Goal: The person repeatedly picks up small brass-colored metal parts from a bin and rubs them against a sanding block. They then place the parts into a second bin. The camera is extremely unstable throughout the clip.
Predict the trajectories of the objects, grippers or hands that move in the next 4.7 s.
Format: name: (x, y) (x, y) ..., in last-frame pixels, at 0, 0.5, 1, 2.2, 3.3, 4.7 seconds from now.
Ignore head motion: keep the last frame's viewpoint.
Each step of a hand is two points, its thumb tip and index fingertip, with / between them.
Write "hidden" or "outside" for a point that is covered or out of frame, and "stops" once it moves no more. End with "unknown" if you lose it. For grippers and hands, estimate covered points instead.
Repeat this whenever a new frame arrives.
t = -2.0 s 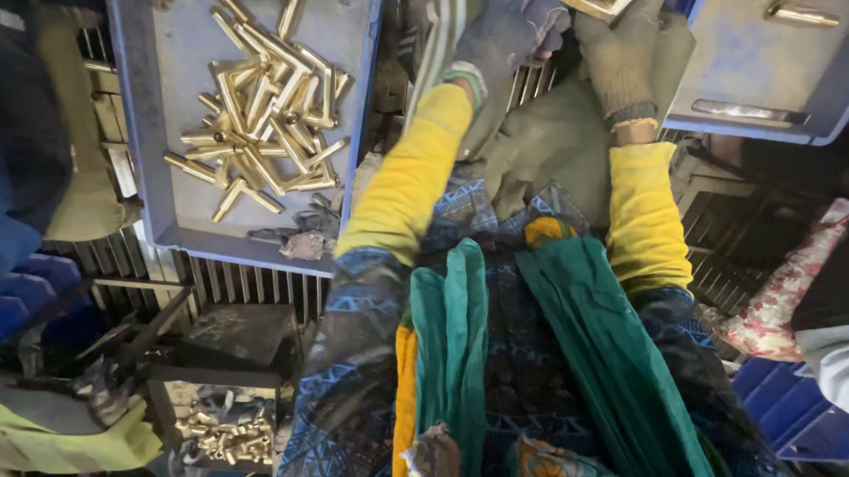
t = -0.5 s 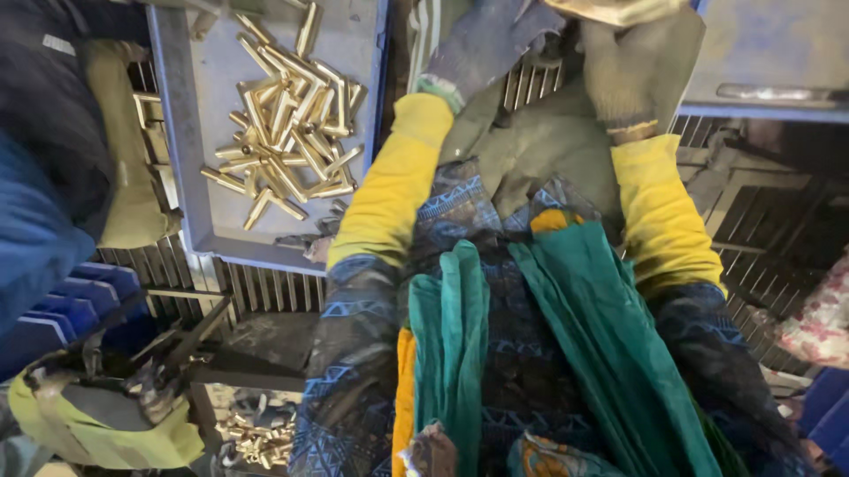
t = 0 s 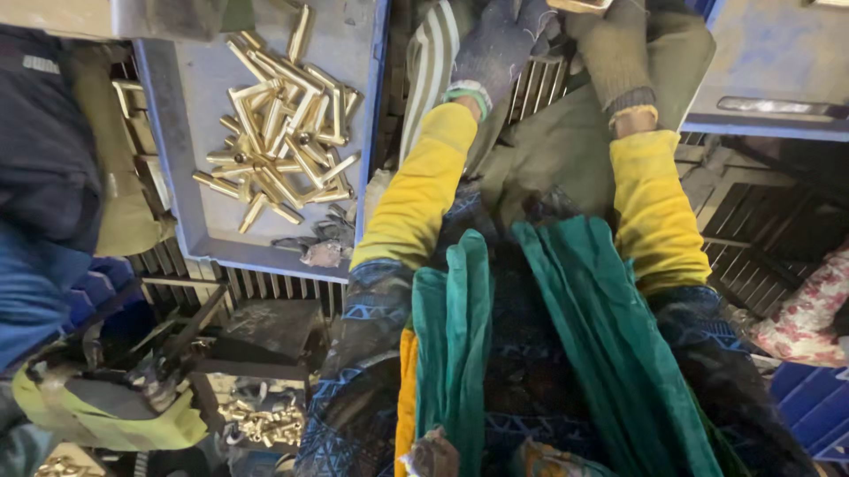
brass lever handle: (578, 4) (547, 12) (517, 20) (598, 49) (601, 39) (578, 41)
left hand: (543, 5)/(534, 19) (528, 2)/(519, 20) (527, 18)/(531, 28) (537, 97)/(535, 28) (530, 22)/(543, 1) (541, 22)/(537, 38)
right hand: (573, 15)/(580, 3) (560, 0)/outside (553, 22)/(561, 11) (578, 60)/(587, 44) (562, 53)/(609, 1) (564, 41)/(577, 21)

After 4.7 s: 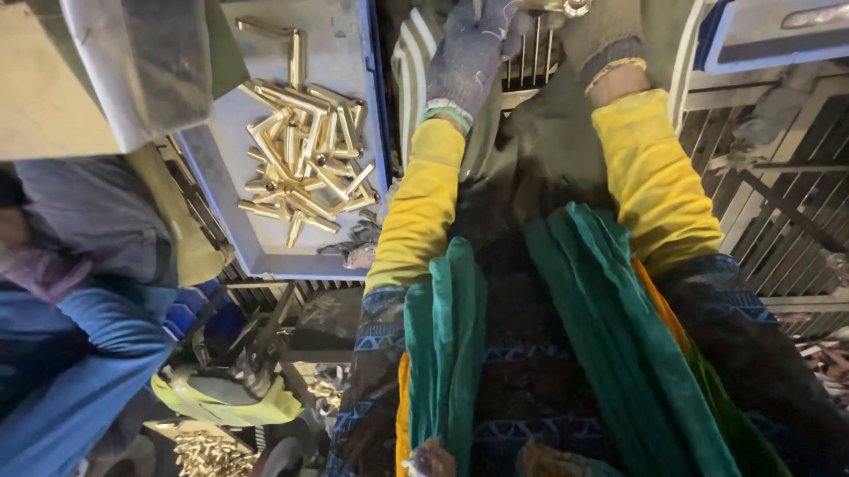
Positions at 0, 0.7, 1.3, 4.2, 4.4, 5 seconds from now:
brass lever handle: (554, 5) outside (574, 48) hidden hidden hidden
brass lever handle: hidden hidden hidden (703, 80) (554, 157) (551, 25)
left hand: (501, 2)/(504, 17) (484, 1)/(490, 17) (503, 18)/(503, 27) (450, 160)/(440, 112) (472, 136)/(489, 107) (500, 41)/(498, 28)
right hand: (539, 7)/outside (523, 23)/outside (588, 44)/(604, 15) (768, 62)/(706, 84) (593, 125)/(550, 158) (549, 28)/(559, 31)

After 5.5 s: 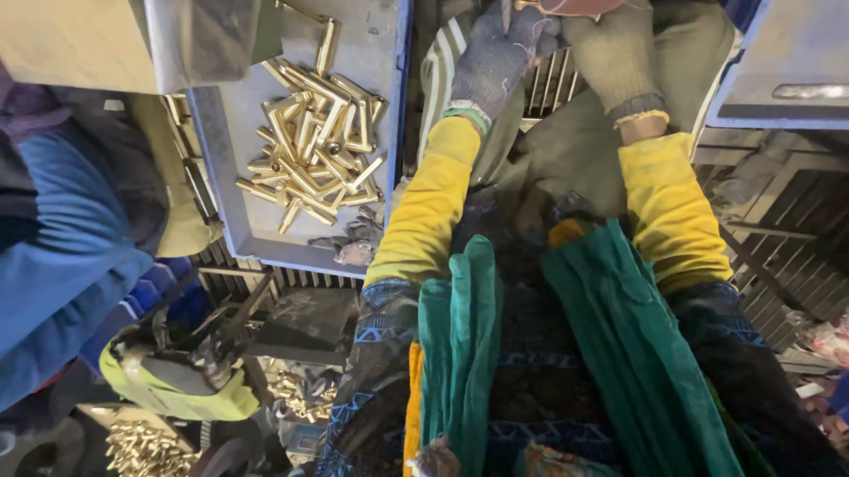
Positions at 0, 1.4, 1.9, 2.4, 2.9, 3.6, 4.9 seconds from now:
brass lever handle: (533, 4) hidden (532, 10) (531, 19) (547, 12) (607, 67) (610, 126)
left hand: (534, 14)/(531, 22) (546, 37)/(541, 17) (547, 9)/(540, 13) (541, 29)/(545, 35) (531, 24)/(524, 22) (551, 110)/(534, 41) (528, 157)/(528, 95)
right hand: (570, 16)/(569, 21) (598, 21)/(601, 14) (581, 21)/(594, 7) (571, 31)/(571, 25) (567, 11)/outside (585, 70)/(594, 57) (568, 126)/(589, 104)

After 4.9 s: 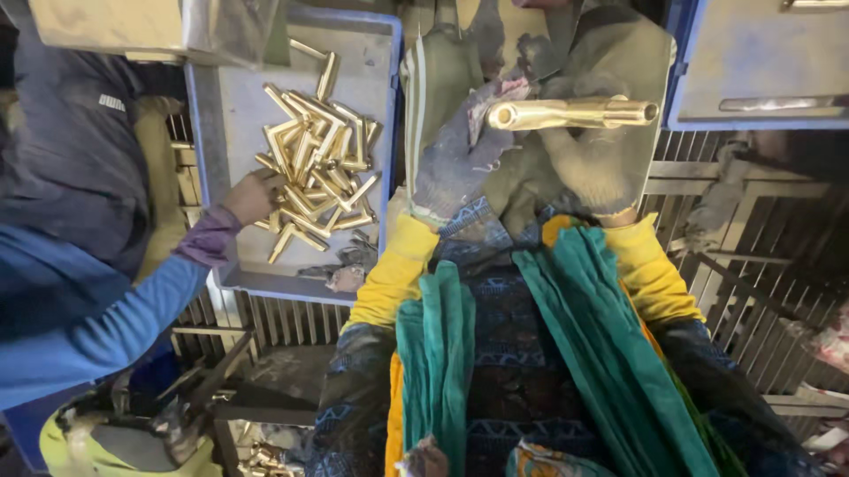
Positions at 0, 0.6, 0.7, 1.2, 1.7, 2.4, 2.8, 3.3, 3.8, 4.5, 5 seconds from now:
brass lever handle: (573, 114) (574, 74) (564, 47) (543, 64) (519, 70) (535, 103) (536, 94) (558, 75) (502, 107) hidden hidden
left hand: (507, 138)/(506, 90) (532, 93)/(535, 83) (531, 61)/(537, 62) (515, 54)/(521, 61) (505, 58)/(509, 65) (510, 59)/(516, 51) (517, 40)/(513, 57) (522, 64)/(526, 59) (484, 142)/(474, 97) (347, 167)/(327, 154) (356, 174)/(345, 193)
right hand: (540, 119)/(555, 99) (620, 45)/(615, 23) (601, 32)/(599, 23) (589, 44)/(571, 61) (574, 64)/(543, 63) (567, 110)/(589, 96) (564, 94)/(576, 87) (590, 56)/(602, 58) (551, 129)/(567, 95) (739, 82)/(756, 69) unknown

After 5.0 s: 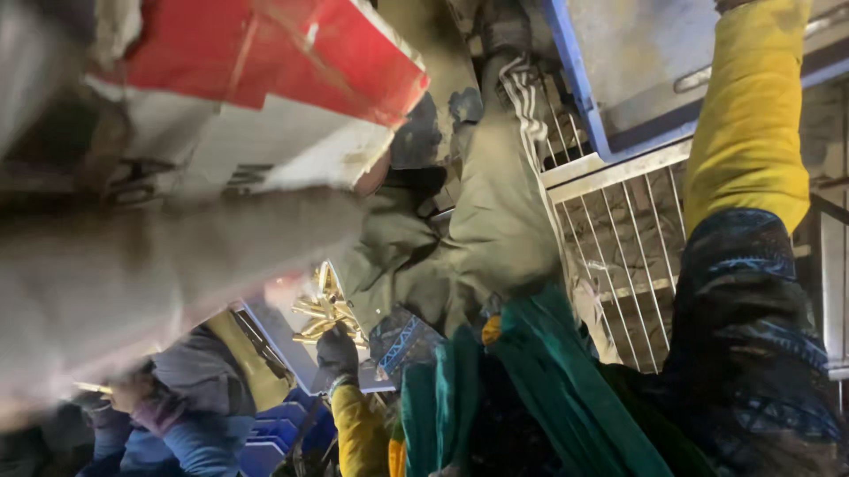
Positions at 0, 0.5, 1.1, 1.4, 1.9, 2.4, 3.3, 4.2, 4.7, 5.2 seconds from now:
brass lever handle: hidden hidden (552, 327) (447, 379) (447, 339) (404, 236) (400, 186) (409, 264) (413, 197) (430, 188)
left hand: (341, 316)/(344, 330) (341, 306)/(338, 301) (338, 355)/(333, 346) (400, 379)/(405, 351) (394, 365)/(404, 340) (375, 269)/(383, 255) (392, 196)/(382, 179) (383, 287)/(365, 263) (384, 212)/(395, 203) (394, 209)/(400, 200)

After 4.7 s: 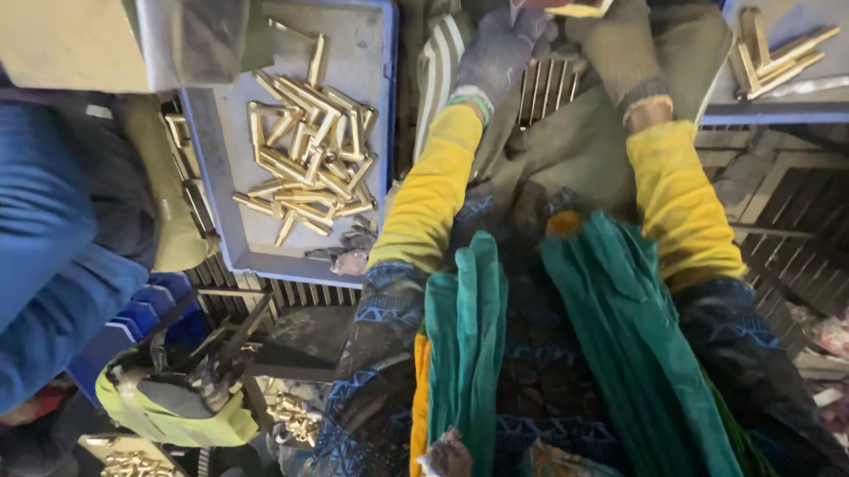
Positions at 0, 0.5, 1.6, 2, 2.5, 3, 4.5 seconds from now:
brass lever handle: (578, 9) (592, 15) outside (527, 3) (602, 23) outside (571, 37)
left hand: (544, 6)/(547, 11) (534, 23)/(536, 23) outside/(536, 17) (506, 13)/(516, 14) (528, 77)/(509, 18) outside (539, 27)/(540, 21)
right hand: (573, 13)/outside (563, 21)/outside outside outside (571, 32)/(595, 2) outside (578, 40)/(581, 36)

